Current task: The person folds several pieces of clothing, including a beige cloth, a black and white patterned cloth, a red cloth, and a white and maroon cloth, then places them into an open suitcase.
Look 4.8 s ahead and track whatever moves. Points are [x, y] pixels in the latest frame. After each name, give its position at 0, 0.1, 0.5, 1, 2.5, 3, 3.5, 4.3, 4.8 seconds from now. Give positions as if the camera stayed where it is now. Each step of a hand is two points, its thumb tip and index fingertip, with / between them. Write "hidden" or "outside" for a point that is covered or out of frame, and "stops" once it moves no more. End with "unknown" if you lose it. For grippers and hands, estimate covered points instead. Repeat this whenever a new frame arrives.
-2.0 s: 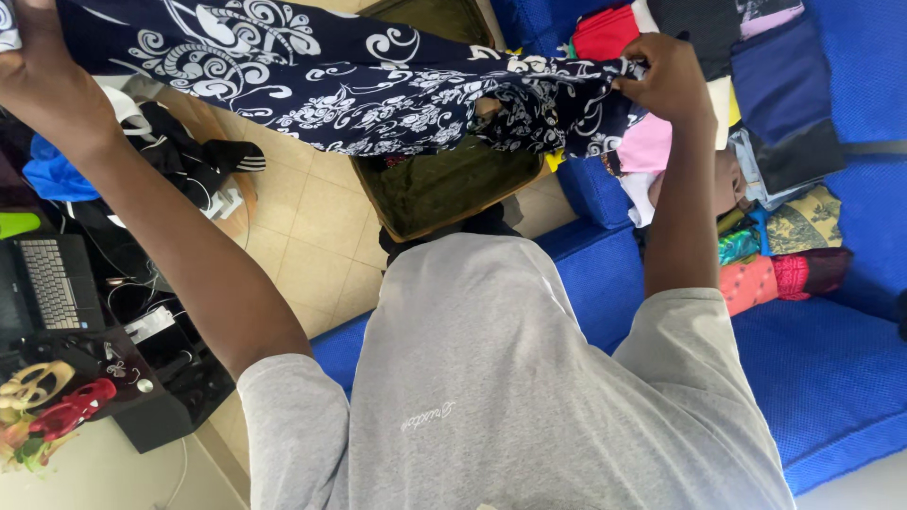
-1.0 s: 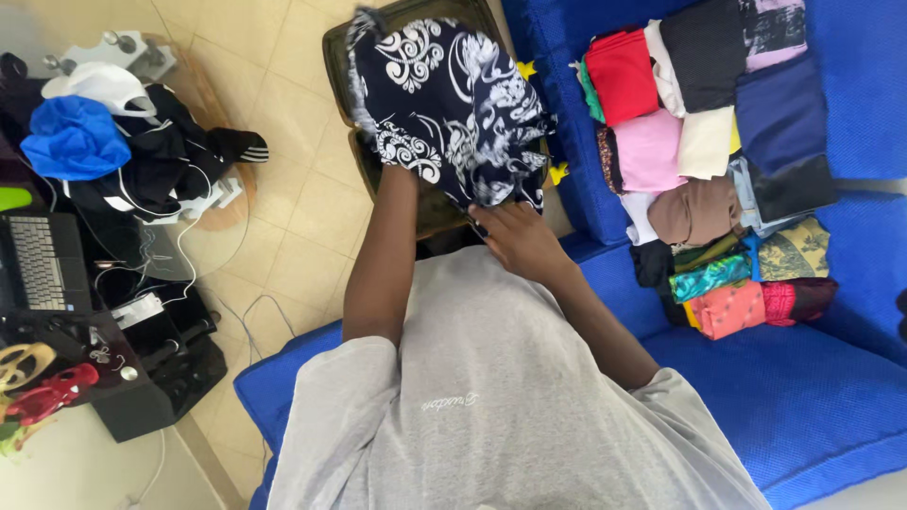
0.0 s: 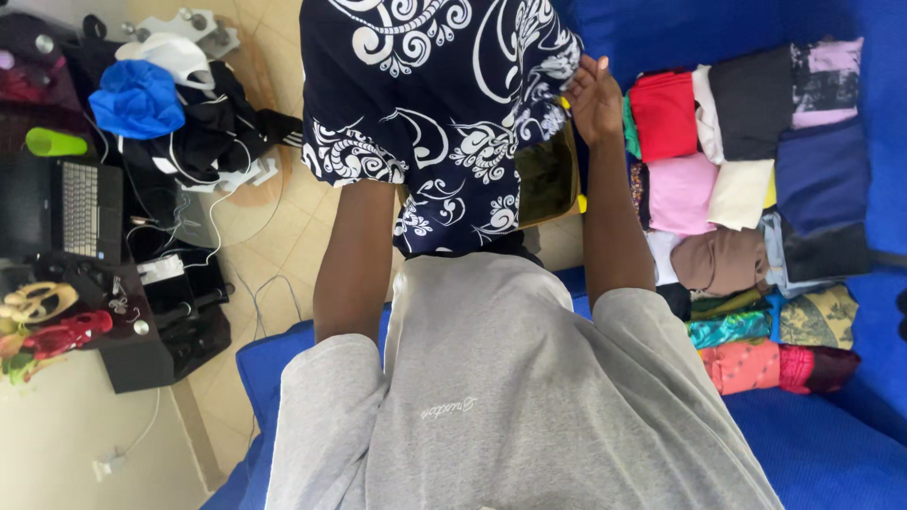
navy and white floral patterned cloth: [432, 111] [421, 108] [467, 100] [516, 113] [460, 97] [468, 76] [500, 172] [472, 165] [480, 214]
left hand: [398, 52]/[412, 50] [374, 58]/[389, 52] [269, 128]/[285, 114] [292, 149]/[307, 148] [241, 106]/[215, 99] [232, 118]/[217, 116] [280, 283]/[273, 277] [250, 212]/[244, 207] [273, 333]/[270, 324]
right hand: [610, 54]/[569, 52] [594, 57]/[560, 61] [704, 11]/[690, 13] [763, 19]/[761, 39] [705, 47]/[746, 12] [710, 75]/[732, 64] [725, 258]/[723, 254] [710, 130]/[710, 131] [725, 321]/[723, 309]

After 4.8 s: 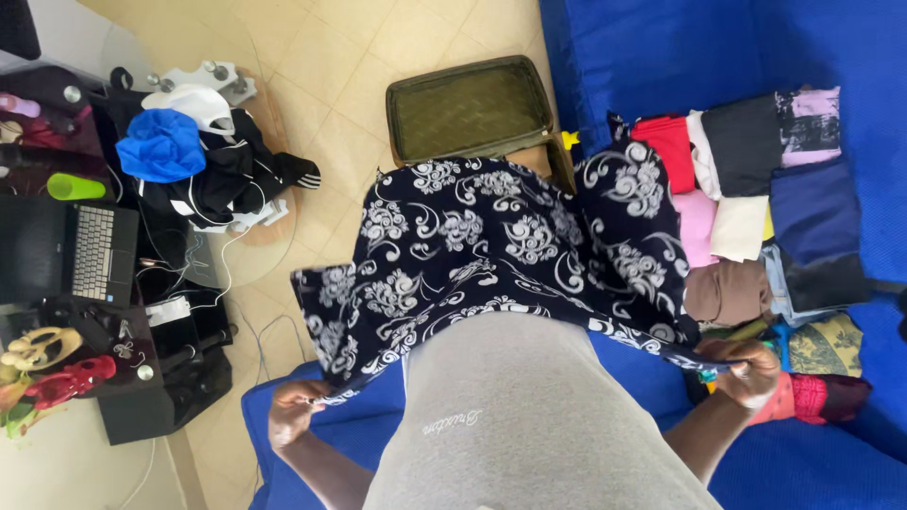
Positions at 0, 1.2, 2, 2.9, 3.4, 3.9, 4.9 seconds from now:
navy and white floral patterned cloth: [496, 255] [478, 148] [465, 191] [477, 178] [488, 219] [512, 220] [485, 176]
left hand: [293, 379]/[290, 369] [485, 208]/[478, 201] [402, 167]/[384, 149] [379, 189]/[361, 183] [385, 225]/[384, 214] [459, 272]/[460, 266] [458, 142]/[465, 117]
right hand: [740, 356]/[737, 344] [509, 194]/[512, 174] [555, 160]/[532, 142] [581, 162]/[576, 154] [561, 212]/[555, 196] [556, 277]/[547, 260] [569, 138]/[566, 143]

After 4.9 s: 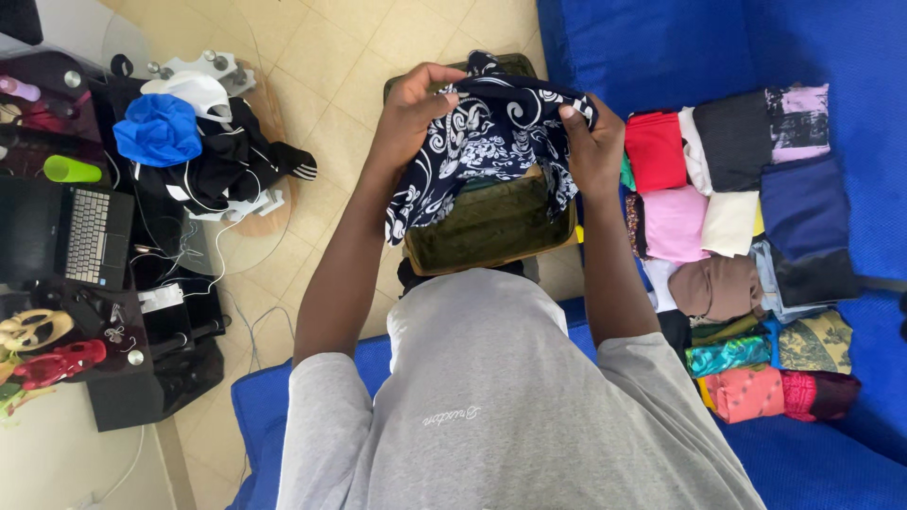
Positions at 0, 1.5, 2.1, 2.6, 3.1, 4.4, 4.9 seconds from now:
navy and white floral patterned cloth: [482, 135] [465, 119] [475, 291] [498, 248] [487, 282] [498, 124] [485, 137]
left hand: [457, 97]/[465, 75] [394, 180]/[365, 143] [478, 249]/[492, 252] [497, 244]/[539, 237] [493, 252]/[527, 245] [443, 118]/[463, 110] [429, 98]/[419, 69]
right hand: [563, 101]/[560, 108] [517, 111]/[508, 93] [550, 309]/[477, 299] [579, 315]/[553, 234] [531, 198]/[514, 181] [548, 104]/[537, 103] [528, 142]/[520, 144]

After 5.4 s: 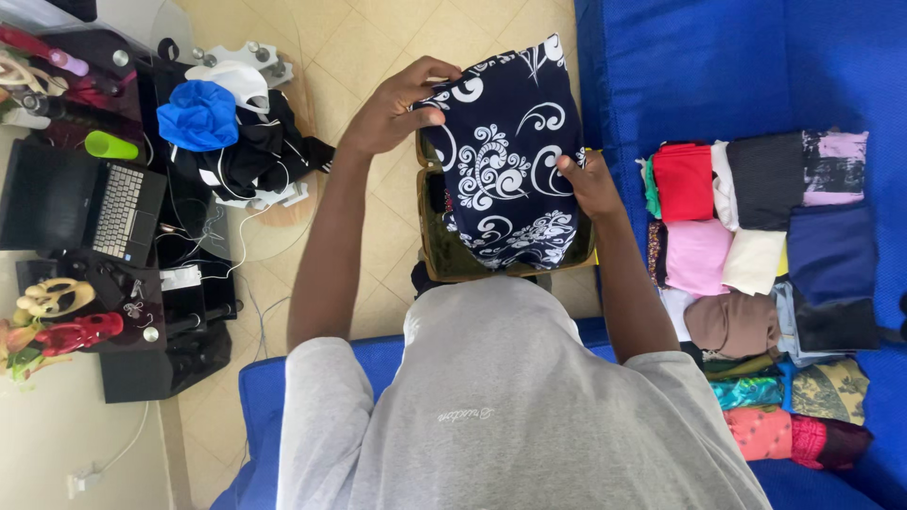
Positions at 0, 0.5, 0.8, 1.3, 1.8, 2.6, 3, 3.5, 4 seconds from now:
navy and white floral patterned cloth: [506, 156] [503, 135] [498, 194] [509, 237] [498, 264] [496, 250] [512, 171] [517, 162] [537, 120]
left hand: [449, 119]/[455, 104] [431, 120]/[458, 111] [425, 215]/[460, 200] [465, 272]/[475, 236] [450, 283]/[474, 258] [468, 246]/[456, 234] [469, 148]/[466, 142] [481, 177]/[460, 123] [493, 191]/[444, 133]
right hand: [559, 157]/[549, 157] [555, 155]/[545, 141] [550, 209]/[534, 204] [561, 198]/[564, 176] [461, 244]/[458, 243] [578, 254]/[531, 231] [555, 168]/[562, 148] [592, 143]/[571, 138] [608, 151]/[589, 127]

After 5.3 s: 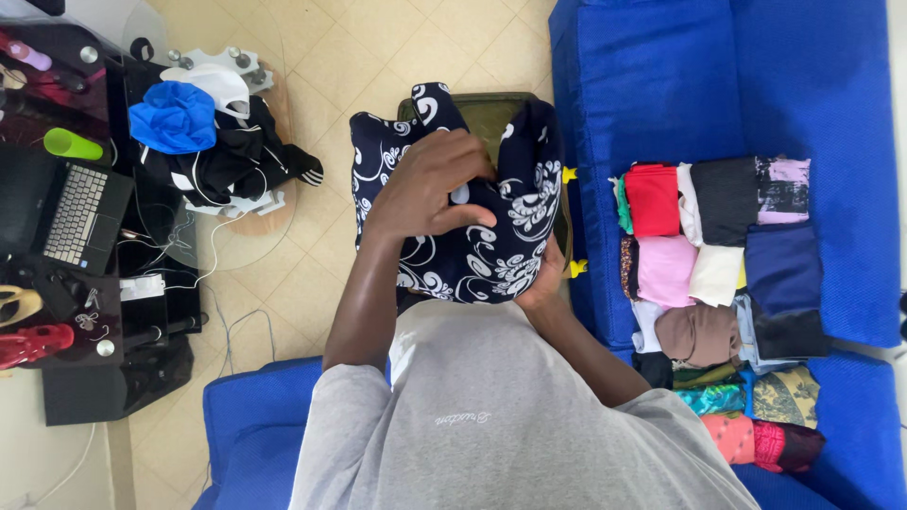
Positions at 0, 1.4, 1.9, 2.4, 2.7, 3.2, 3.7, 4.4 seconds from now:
navy and white floral patterned cloth: [468, 213] [491, 262] [519, 203] [496, 220] [493, 236] [437, 132] [491, 151] [472, 216]
left hand: [497, 229]/[483, 181] [488, 255]/[472, 234] [478, 230]/[458, 196] [478, 237]/[435, 151] [476, 242]/[470, 191] [395, 142]/[377, 124] [436, 187]/[417, 159] [455, 230]/[426, 158]
right hand: [546, 225]/[516, 213] [536, 272]/[546, 208] [555, 217]/[574, 185] [503, 262]/[523, 225] [516, 262]/[514, 223] [541, 189]/[523, 184] [543, 188]/[535, 154] [506, 189]/[510, 201]

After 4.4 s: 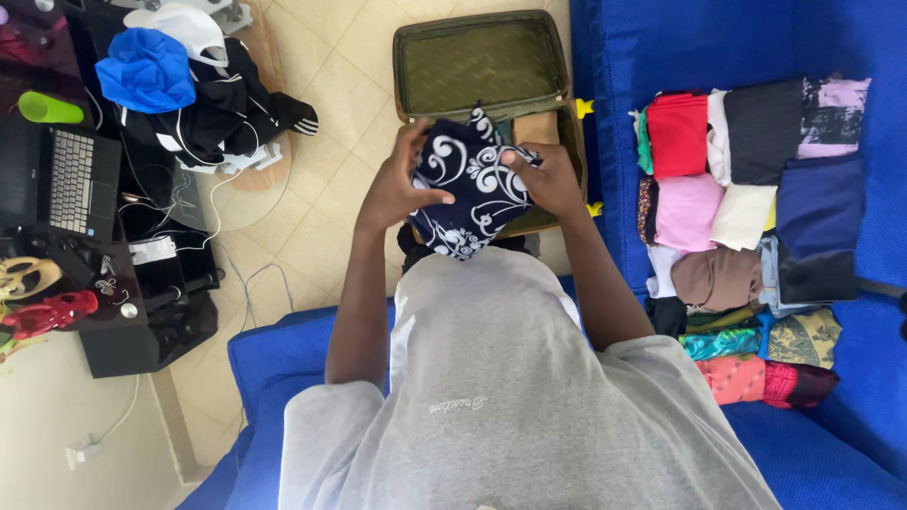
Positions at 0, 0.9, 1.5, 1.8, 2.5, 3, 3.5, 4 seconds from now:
navy and white floral patterned cloth: [471, 184] [476, 207] [504, 232] [525, 234] [546, 240] [498, 181] [462, 130] [512, 167]
left hand: [452, 202]/[418, 123] [459, 168]/[443, 153] [481, 229]/[479, 174] [508, 248]/[506, 198] [542, 261]/[545, 206] [490, 195]/[482, 166] [469, 151]/[460, 143] [492, 173]/[487, 170]
right hand: [507, 153]/[513, 164] [486, 231]/[492, 175] [491, 236]/[486, 180] [512, 231]/[505, 188] [555, 254]/[550, 238] [579, 155]/[544, 159] [486, 131]/[486, 128] [523, 161]/[527, 155]

